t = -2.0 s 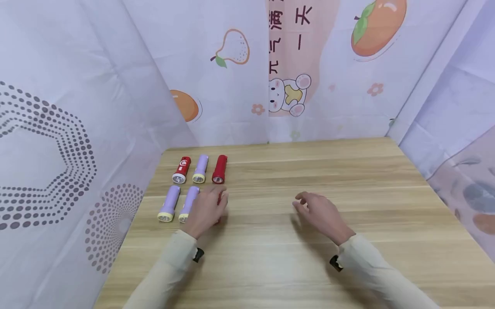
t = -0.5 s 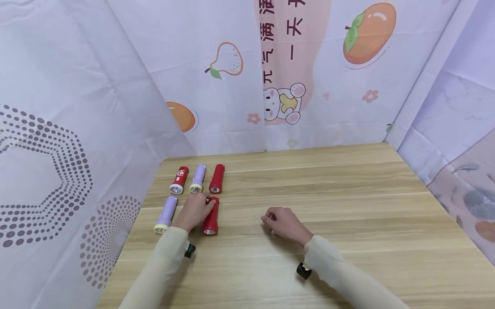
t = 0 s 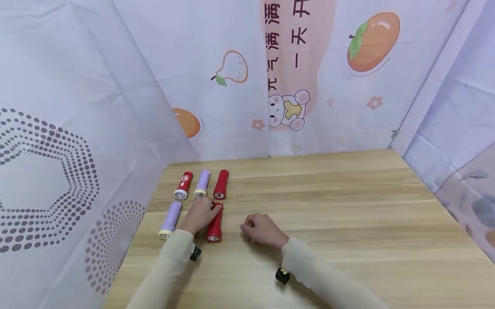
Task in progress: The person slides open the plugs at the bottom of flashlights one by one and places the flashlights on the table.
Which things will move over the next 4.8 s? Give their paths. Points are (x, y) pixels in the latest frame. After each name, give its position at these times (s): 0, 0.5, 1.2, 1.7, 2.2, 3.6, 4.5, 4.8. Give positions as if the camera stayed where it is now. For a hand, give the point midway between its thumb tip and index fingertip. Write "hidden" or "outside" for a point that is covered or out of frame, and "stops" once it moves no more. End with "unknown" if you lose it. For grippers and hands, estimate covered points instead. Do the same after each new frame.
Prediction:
plain red flashlight: (216, 223) (216, 223) (218, 223) (220, 223) (222, 220) (241, 223) (258, 223) (262, 223)
left hand: (216, 212) (216, 211) (217, 211) (219, 210) (219, 205) (235, 207) (252, 207) (257, 208)
right hand: (240, 233) (224, 235) (216, 235) (216, 236) (219, 230) (239, 236) (256, 236) (260, 237)

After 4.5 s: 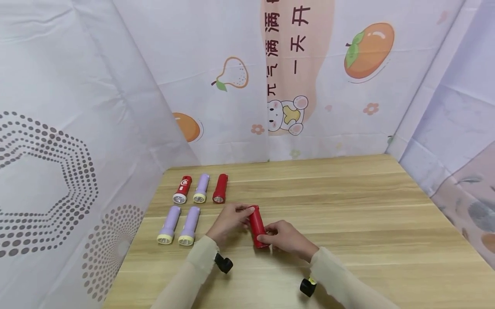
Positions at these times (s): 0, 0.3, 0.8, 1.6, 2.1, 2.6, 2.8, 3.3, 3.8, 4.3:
plain red flashlight: (258, 227) (261, 226) (265, 229) (268, 229) (269, 228) (271, 229) (272, 230) (273, 233) (274, 236) (275, 236)
left hand: (252, 211) (256, 211) (259, 214) (263, 212) (264, 212) (266, 214) (268, 216) (271, 224) (273, 232) (273, 227)
right hand: (255, 240) (260, 241) (264, 243) (267, 242) (269, 241) (269, 241) (270, 240) (270, 244) stops

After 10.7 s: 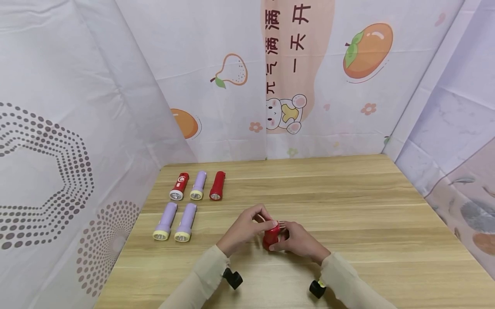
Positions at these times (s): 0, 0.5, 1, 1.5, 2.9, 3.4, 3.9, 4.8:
plain red flashlight: (271, 236) (270, 235) (271, 234) (270, 233) (266, 229) (267, 229) (272, 226) (284, 220)
left hand: (272, 225) (272, 226) (272, 228) (267, 219) (261, 212) (262, 212) (268, 209) (280, 203)
right hand: (268, 244) (268, 244) (267, 243) (267, 246) (267, 245) (267, 245) (272, 243) (285, 236)

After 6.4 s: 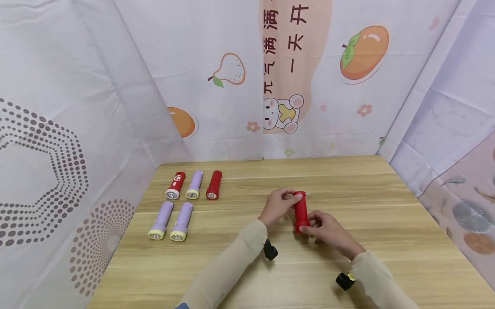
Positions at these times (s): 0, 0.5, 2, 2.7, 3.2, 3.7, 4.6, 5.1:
plain red flashlight: (301, 212) (309, 210) (329, 205) (341, 204) (343, 207) stops
left hand: (300, 196) (308, 194) (329, 191) (339, 189) (342, 193) (342, 195) (343, 200) (344, 202)
right hand: (302, 226) (310, 224) (330, 219) (342, 218) (344, 221) (349, 220) stops

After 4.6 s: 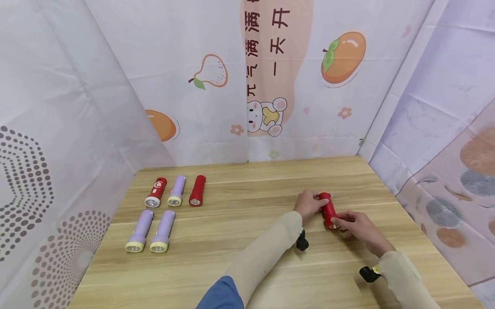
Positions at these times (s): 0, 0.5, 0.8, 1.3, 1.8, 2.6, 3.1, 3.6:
left hand: (327, 201) (327, 203) (326, 204) (316, 202) (307, 200) (300, 203) (300, 205) (290, 204)
right hand: (334, 221) (335, 218) (336, 216) (342, 211) (340, 204) (326, 208) (330, 208) (316, 207)

